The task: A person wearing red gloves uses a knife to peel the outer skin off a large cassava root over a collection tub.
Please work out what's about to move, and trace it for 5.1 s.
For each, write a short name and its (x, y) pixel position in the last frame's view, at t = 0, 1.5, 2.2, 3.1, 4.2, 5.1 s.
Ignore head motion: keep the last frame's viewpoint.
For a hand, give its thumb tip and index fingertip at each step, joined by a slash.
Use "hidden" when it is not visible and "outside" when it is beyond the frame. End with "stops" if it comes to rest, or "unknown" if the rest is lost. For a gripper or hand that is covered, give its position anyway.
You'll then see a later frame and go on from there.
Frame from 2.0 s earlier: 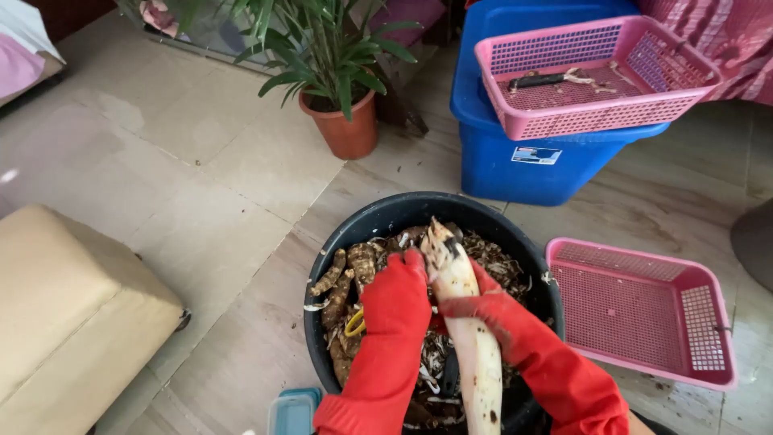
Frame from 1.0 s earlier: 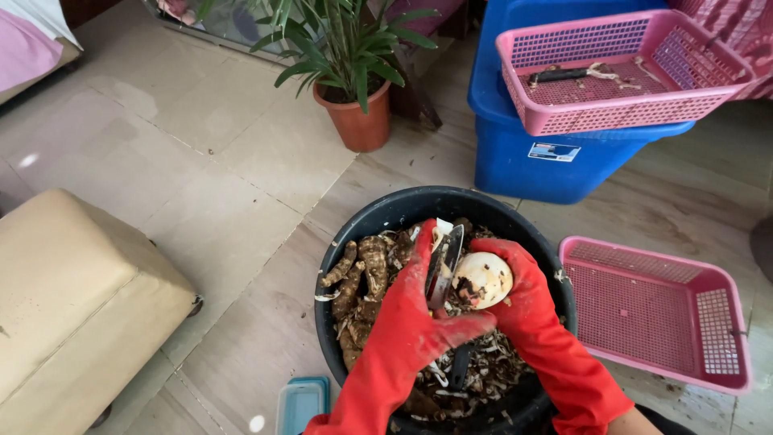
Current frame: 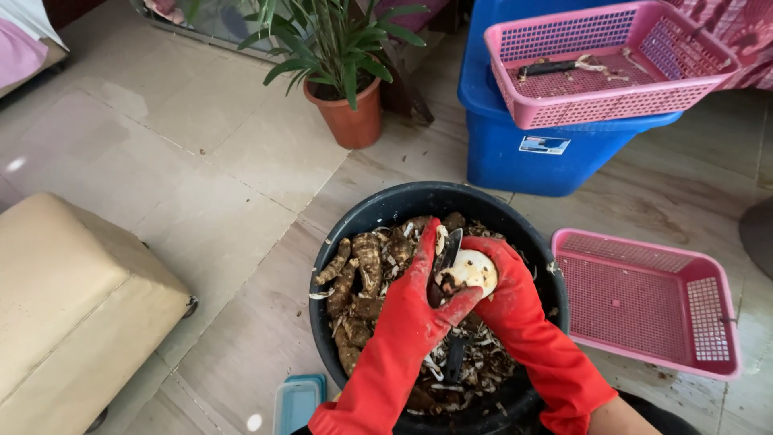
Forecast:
large peeled cassava root: (466, 280) (469, 281) (477, 281) (481, 263) (487, 258) (476, 267)
yellow-handled peeling knife: (443, 262) (442, 244) (448, 253) (474, 267) (476, 272) (450, 261)
left hand: (477, 294)/(431, 223) (448, 259)/(430, 249) (465, 276)/(440, 263) (467, 289)/(454, 266) (477, 295)/(472, 285) (454, 270)/(447, 281)
right hand: (454, 286)/(461, 248) (429, 297)/(450, 249) (445, 311)/(454, 255) (463, 280)/(472, 233) (459, 276)/(464, 236) (451, 290)/(450, 243)

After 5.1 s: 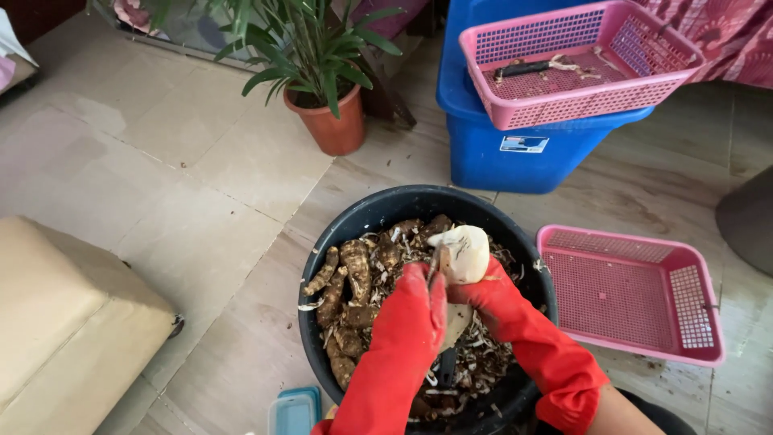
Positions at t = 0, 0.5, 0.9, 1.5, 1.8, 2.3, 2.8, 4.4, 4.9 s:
large peeled cassava root: (463, 273) (465, 270) (470, 274) (477, 266) (479, 261) (482, 259) (481, 257) (478, 326) (498, 324)
yellow-handled peeling knife: (436, 268) (445, 262) (447, 266) (467, 273) (465, 266) (468, 274) (462, 261) (419, 244) (442, 294)
left hand: (440, 278)/(434, 289) (449, 280)/(435, 282) (453, 284)/(443, 291) (469, 302)/(455, 290) (459, 297)/(452, 282) (467, 304)/(451, 295) (446, 289)/(441, 259) (421, 257)/(414, 228) (447, 305)/(431, 265)
right hand: (438, 298)/(436, 250) (439, 292)/(440, 244) (447, 301)/(441, 251) (443, 296)/(445, 244) (449, 279)/(456, 235) (448, 285)/(456, 235) (446, 273)/(457, 238) (453, 282)/(420, 282) (480, 252)/(439, 299)

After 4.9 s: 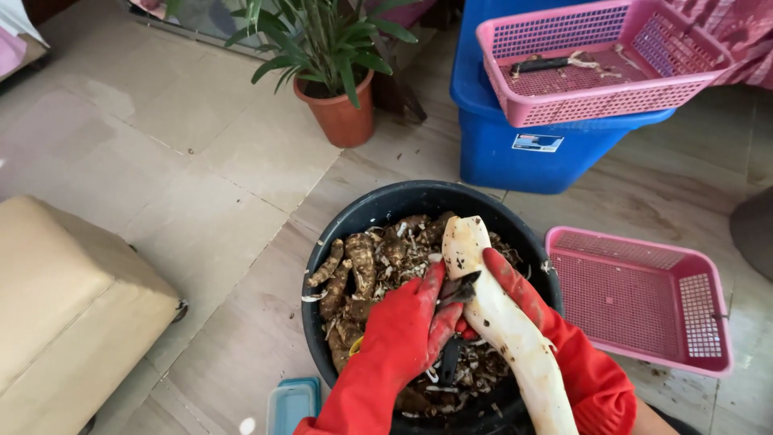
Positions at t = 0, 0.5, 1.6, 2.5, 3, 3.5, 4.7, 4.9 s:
large peeled cassava root: (507, 326) (496, 335) (511, 327) (508, 324) (507, 312) (515, 308) stops
yellow-handled peeling knife: (452, 294) (428, 249) (442, 258) (441, 259) (474, 309) (490, 340) (498, 337) (506, 364)
left hand: (457, 306)/(441, 264) (433, 257)/(446, 250) (435, 261)/(452, 303) (451, 273)/(449, 290) (484, 321)/(461, 289) (492, 357)/(480, 349) (505, 357)/(485, 359) (510, 378)/(494, 371)
right hand: (492, 253)/(448, 299) (479, 264)/(437, 305) (495, 248)/(446, 291) (498, 238)/(472, 225) (509, 222)/(467, 237) (528, 222)/(481, 224) (522, 224)/(484, 234) (521, 222)/(483, 230)

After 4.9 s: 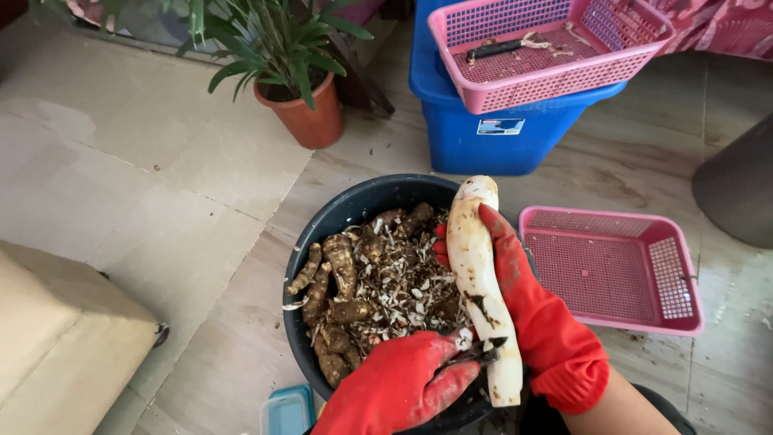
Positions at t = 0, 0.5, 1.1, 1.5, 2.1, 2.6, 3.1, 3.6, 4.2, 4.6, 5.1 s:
yellow-handled peeling knife: (473, 353) (476, 342) (474, 342) (463, 324) (466, 337) (460, 336) (459, 331) (457, 321) (449, 331) (443, 325) (453, 307)
left hand: (476, 367)/(464, 360) (487, 359)/(459, 321) (467, 356)/(453, 350) (470, 334)/(466, 352) (473, 344)/(461, 319) (462, 352)/(451, 335) (463, 345)/(455, 323) (454, 333)/(454, 334) (457, 343)/(452, 305) (433, 324)/(440, 313) (459, 318)/(455, 328)
right hand: (480, 209)/(446, 220) (476, 208)/(445, 223) (466, 213)/(434, 239) (475, 206)/(444, 229) (473, 207)/(444, 233) (462, 214)/(437, 243) (457, 221)/(439, 252) (466, 216)/(443, 242) (458, 223)/(436, 247) (469, 221)/(445, 234) (472, 214)/(440, 239)

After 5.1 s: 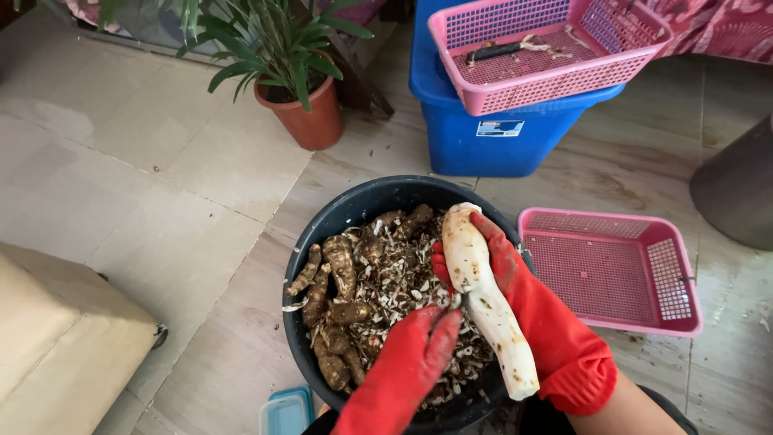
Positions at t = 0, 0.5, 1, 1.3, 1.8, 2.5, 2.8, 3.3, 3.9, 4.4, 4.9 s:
large peeled cassava root: (486, 302) (480, 305) (481, 288) (486, 244) (509, 228) (505, 227) (499, 229) (470, 295) (453, 310) (447, 331) (447, 334)
yellow-handled peeling knife: (452, 307) (434, 281) (457, 326) (449, 302) (464, 293) (455, 286) (426, 310) (449, 312) (426, 293) (380, 270) (390, 267)
left hand: (458, 318)/(454, 329) (446, 292)/(459, 312) (462, 342)/(454, 316) (453, 320)/(439, 304) (469, 311)/(441, 270) (465, 300)/(458, 289) (432, 291)/(439, 290) (456, 331)/(437, 305) (431, 307)/(414, 276) (390, 281)/(376, 265) (390, 275)/(382, 258)
right hand: (471, 214)/(439, 239) (469, 215)/(435, 240) (478, 204)/(446, 222) (495, 209)/(486, 195) (529, 216)/(536, 163) (513, 225)/(527, 166) (514, 211)/(516, 173) (473, 206)/(439, 237) (449, 226)/(414, 252) (426, 272)/(395, 291) (426, 266)/(395, 309)

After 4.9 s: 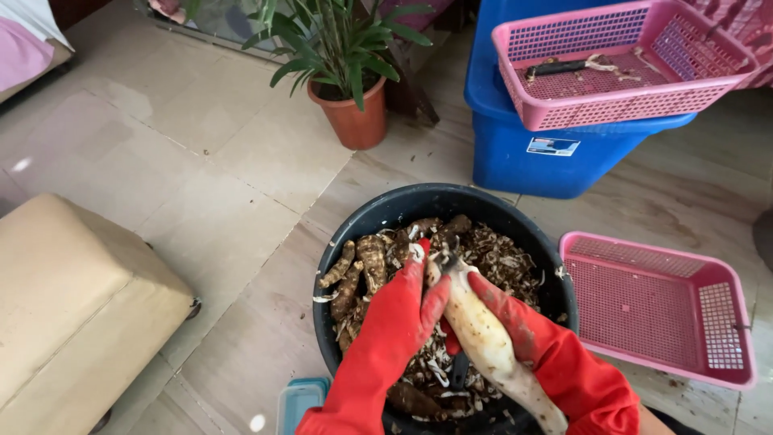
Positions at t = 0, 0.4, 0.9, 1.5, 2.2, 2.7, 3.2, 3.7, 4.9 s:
large peeled cassava root: (490, 344) (498, 340) (499, 341) (498, 339) (489, 342) (490, 339) (493, 342) (483, 333) (497, 322)
yellow-handled peeling knife: (442, 269) (455, 292) (445, 288) (430, 268) (437, 283) (421, 267) (441, 287) (453, 301) (485, 335)
left hand: (444, 277)/(434, 259) (457, 308)/(430, 245) (448, 305)/(432, 257) (440, 279)/(447, 276) (451, 294)/(420, 271) (436, 284)/(429, 283) (460, 301)/(429, 289) (462, 310)/(431, 283) (491, 355)/(458, 349)
right hand: (476, 273)/(438, 312) (490, 264)/(444, 315) (493, 266)/(454, 321) (493, 269)/(448, 317) (458, 339)/(432, 288) (456, 326)/(438, 273) (456, 340)/(445, 261) (446, 329)/(468, 249) (495, 247)/(454, 266)

